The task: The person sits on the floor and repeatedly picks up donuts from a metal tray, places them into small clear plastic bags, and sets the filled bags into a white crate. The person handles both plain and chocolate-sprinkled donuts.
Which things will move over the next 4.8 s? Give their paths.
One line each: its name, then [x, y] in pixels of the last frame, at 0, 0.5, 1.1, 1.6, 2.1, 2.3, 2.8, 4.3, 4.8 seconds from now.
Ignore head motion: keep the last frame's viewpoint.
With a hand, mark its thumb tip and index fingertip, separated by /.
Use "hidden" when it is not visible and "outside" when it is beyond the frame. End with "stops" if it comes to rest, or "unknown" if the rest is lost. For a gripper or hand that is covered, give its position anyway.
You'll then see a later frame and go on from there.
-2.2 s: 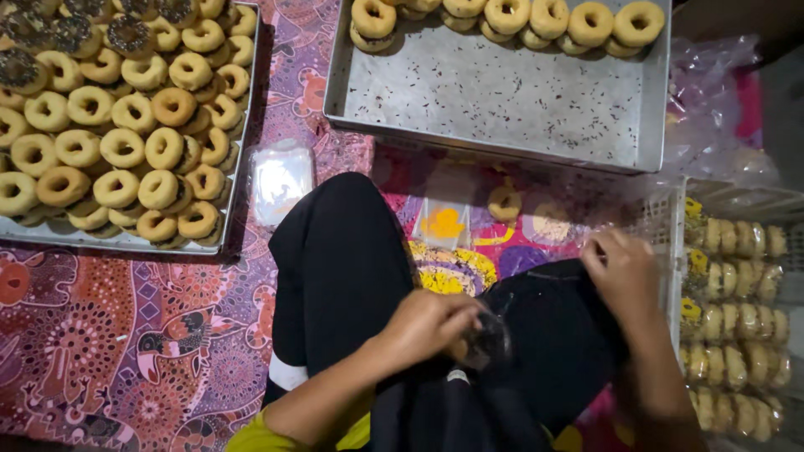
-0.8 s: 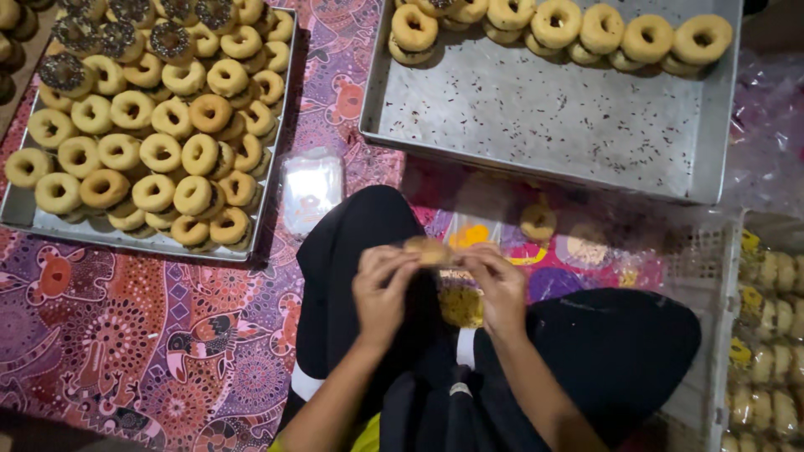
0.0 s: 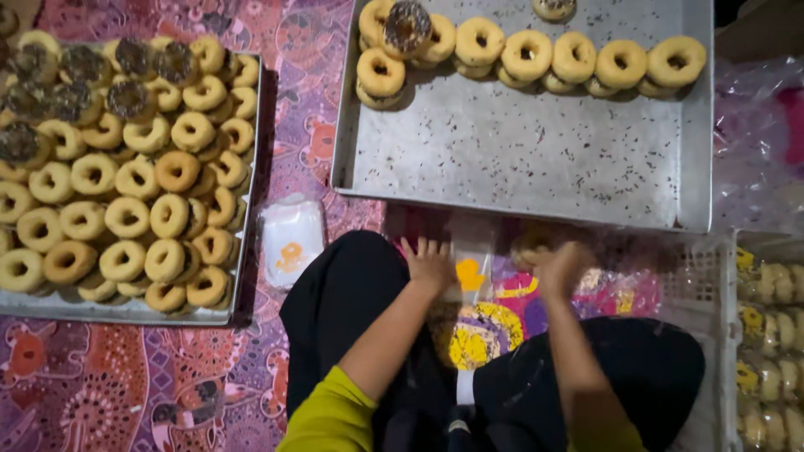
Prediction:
chocolate-sprinkled donut: [407, 28] [407, 28] [410, 6] [501, 190] [520, 301] [512, 309] [510, 373] [408, 329] [555, 240]
clear plastic bag with yellow logo: hidden [463, 261] [417, 225] [426, 220] [488, 285] [504, 297] [511, 378] [408, 329] hidden
left hand: [456, 274]/[444, 237] [454, 242]/[438, 229] [403, 180]/[414, 179] [412, 189]/[427, 187] [486, 283]/[486, 284] [510, 307]/[499, 294] [511, 351]/[520, 333] [386, 356]/[384, 334] [460, 274]/[456, 228]
right hand: [512, 241]/[515, 245] [459, 233]/[469, 240] [416, 44]/outside [492, 220]/[572, 157] [518, 350]/[602, 319] [532, 359]/[607, 333] [557, 357]/[550, 343] [424, 326]/[427, 310] [504, 235]/[516, 233]

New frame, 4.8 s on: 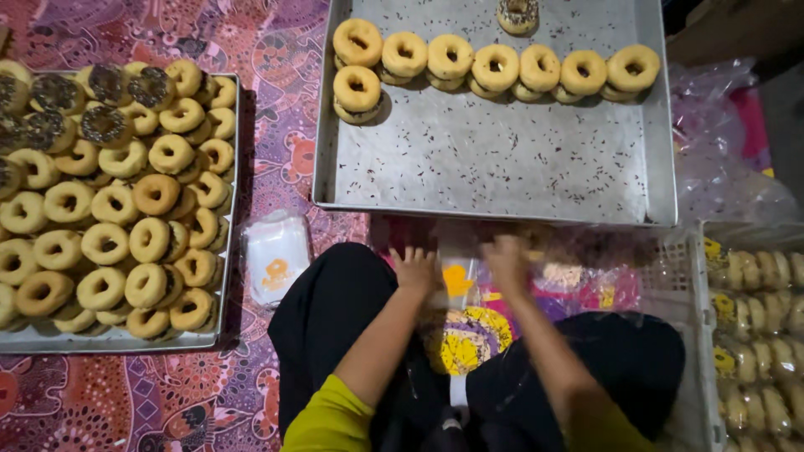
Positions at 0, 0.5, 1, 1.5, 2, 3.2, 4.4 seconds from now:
chocolate-sprinkled donut: [518, 14] [518, 14] [518, 14] [527, 58] [513, 315] [470, 326] [422, 384]
clear plastic bag with yellow logo: hidden [445, 262] [414, 245] [418, 253] [464, 266] [472, 356] [426, 413]
left hand: [441, 287]/[433, 242] [447, 253]/[423, 238] [410, 210]/[421, 211] [423, 219]/[433, 221] [443, 261]/[463, 265] [461, 335]/[426, 302] [416, 388]/[428, 384]
right hand: [480, 245]/[491, 242] [445, 238]/[448, 237] [504, 7]/outside [506, 70]/outside [504, 343]/[580, 290] [514, 344]/[507, 333] [550, 329]/[547, 312]

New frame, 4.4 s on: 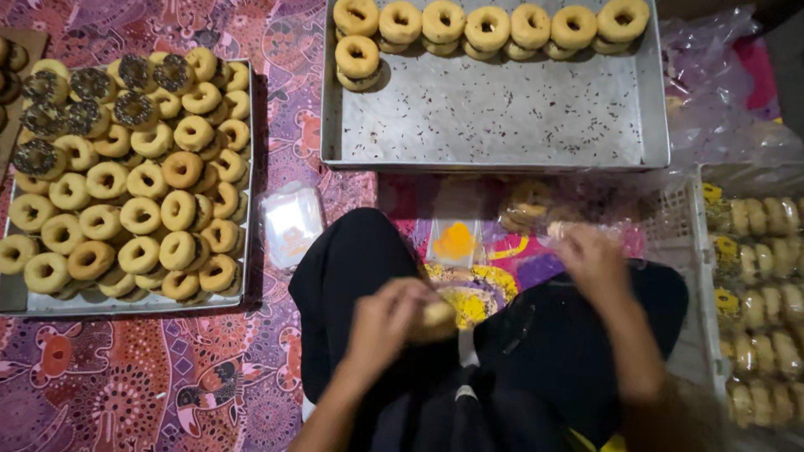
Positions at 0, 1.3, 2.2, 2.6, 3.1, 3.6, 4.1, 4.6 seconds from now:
bagged donut: hidden hidden hidden hidden [557, 196] [557, 196] [557, 196] [524, 197]
sprinkled donut in clear bag: hidden hidden hidden hidden [536, 212] [536, 212] [536, 212] [516, 203]
chocolate-sprinkled donut: [525, 207] [525, 207] [523, 211] [519, 203] [553, 303] [780, 371] [746, 336] [746, 336]
chocolate-sprinkled donut: [431, 319] [369, 281] [529, 203] [522, 199] [556, 304] [784, 368] [744, 335] [744, 335]
clear plastic bag with yellow logo: [431, 319] [370, 282] hidden hidden hidden hidden hidden hidden
left hand: [422, 297]/[433, 296] [346, 303]/[346, 296] [386, 300]/[382, 276] [423, 291]/[434, 282] [530, 321]/[505, 258] [463, 298]/[460, 259] [425, 301]/[424, 273] [372, 309]/[372, 284]
right hand: [544, 254]/[541, 240] [396, 286]/[391, 281] [533, 203]/[552, 208] [502, 218]/[529, 194] [565, 317]/[570, 277] [784, 380]/[784, 361] [627, 251]/[636, 236] [497, 210]/[531, 205]

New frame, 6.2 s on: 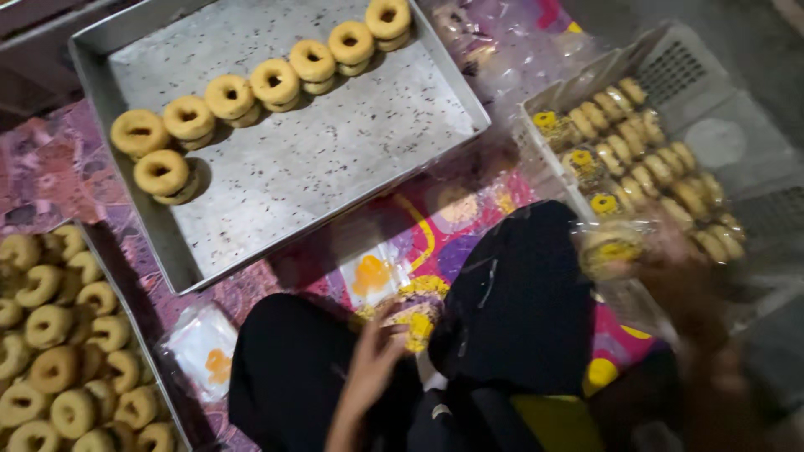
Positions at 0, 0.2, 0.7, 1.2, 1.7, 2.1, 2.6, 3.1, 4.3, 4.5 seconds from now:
bagged donut: [612, 249] [667, 267] hidden hidden hidden hidden hidden hidden hidden hidden
sprinkled donut in clear bag: [612, 251] [667, 270] hidden hidden hidden hidden hidden hidden hidden hidden
chocolate-sprinkled donut: [161, 172] [161, 172] [161, 172] [161, 172] [161, 172] [161, 172] [272, 198] [401, 304] [414, 332] [426, 358]
clear plastic bag with yellow logo: hidden hidden hidden [363, 282] [344, 274] [293, 282] [304, 274] [354, 284] [405, 349] [422, 362]
left hand: [399, 335]/[388, 304] [303, 342]/[298, 317] [339, 286]/[329, 266] [365, 295]/[338, 266] [326, 262]/[294, 264] [269, 277]/[280, 264] [282, 263]/[293, 253] [336, 284]/[350, 266] [413, 345]/[386, 322] [408, 344]/[418, 335]
right hand: [613, 271]/[627, 215] [707, 253]/[721, 221] [512, 241]/[512, 225] [336, 269]/[331, 251] [342, 252]/[343, 255] [241, 260]/[228, 243] [271, 199]/[261, 196] [417, 302]/[398, 290] [427, 317]/[423, 317] [438, 332]/[430, 323]

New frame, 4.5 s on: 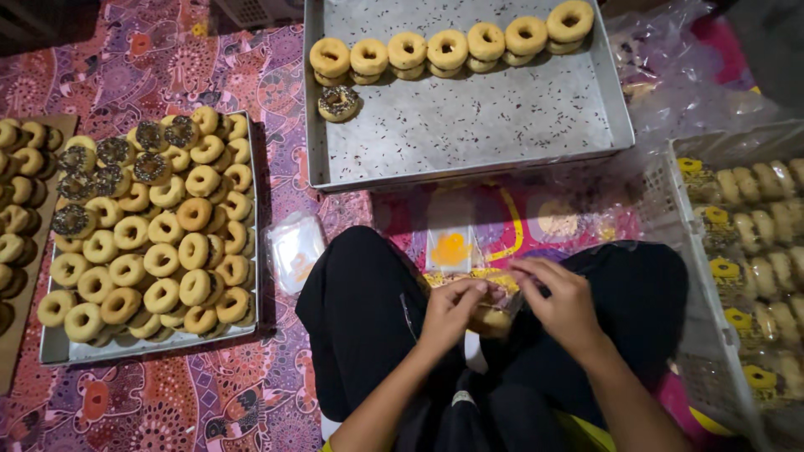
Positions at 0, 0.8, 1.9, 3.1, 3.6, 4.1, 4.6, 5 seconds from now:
chocolate-sprinkled donut: [491, 310] [462, 336] hidden hidden hidden [511, 196] stops
chocolate-sprinkled donut: [338, 103] [338, 103] [338, 103] [331, 102] [481, 219] [487, 240] [468, 239] [480, 287]
clear plastic bag with yellow logo: [491, 305] [460, 335] hidden hidden hidden hidden hidden hidden
clear plastic bag with yellow logo: hidden hidden hidden [393, 218] [420, 218] [445, 221] [460, 229] [480, 282]
left hand: [482, 288]/[492, 286] [435, 286]/[454, 274] [439, 251]/[425, 225] [375, 199]/[389, 194] [398, 206]/[425, 195] [442, 227]/[443, 218] [468, 234]/[464, 223] [469, 255]/[481, 251]
right hand: [520, 280]/[515, 271] [458, 311]/[456, 303] [486, 220]/[496, 222] [322, 121]/[326, 61] [473, 237]/[525, 170] [485, 270]/[549, 214] [511, 256]/[555, 213] [514, 253]/[505, 238]

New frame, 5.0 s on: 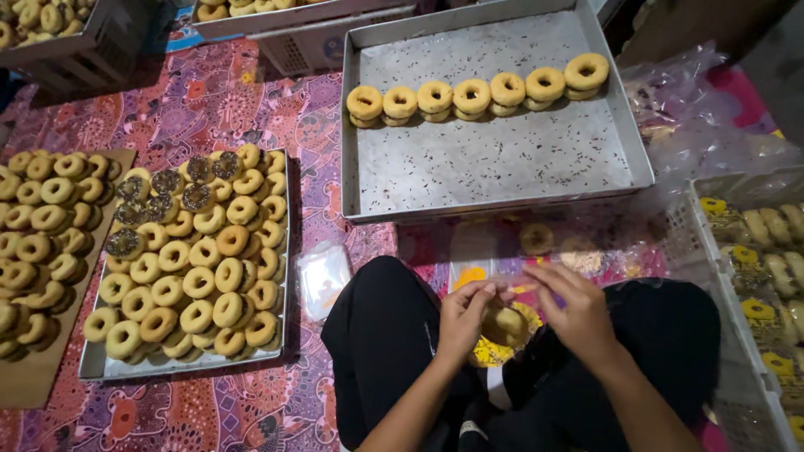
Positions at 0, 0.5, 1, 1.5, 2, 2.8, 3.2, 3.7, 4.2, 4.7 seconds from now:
chocolate-sprinkled donut: [504, 325] [506, 369] [438, 306] [410, 309] [568, 243] hidden hidden [541, 225] stops
chocolate-sprinkled donut: [471, 94] [471, 94] [471, 94] [471, 94] [471, 94] [471, 94] [470, 89] [525, 281] [515, 306] [506, 279]
clear plastic bag with yellow logo: [504, 319] [506, 368] [437, 305] [410, 309] hidden hidden hidden hidden hidden hidden
clear plastic bag with yellow logo: hidden hidden hidden hidden hidden [454, 253] [446, 266] [471, 239] [479, 249] [500, 265]
left hand: [494, 292]/[505, 288] [504, 349]/[512, 349] [410, 309]/[416, 309] [401, 322]/[395, 313] [464, 275]/[455, 255] [444, 243]/[451, 247] [440, 243]/[447, 237] [458, 227]/[486, 234] [488, 262]/[483, 239] [506, 273]/[511, 266]
right hand: [539, 291]/[529, 276] [550, 327]/[543, 272] [457, 293]/[451, 294] [432, 303]/[435, 295] [542, 250]/[553, 252] [452, 290]/[445, 269] [477, 101]/[477, 93] [546, 272]/[525, 267] [537, 298]/[523, 284] [528, 303]/[548, 263]

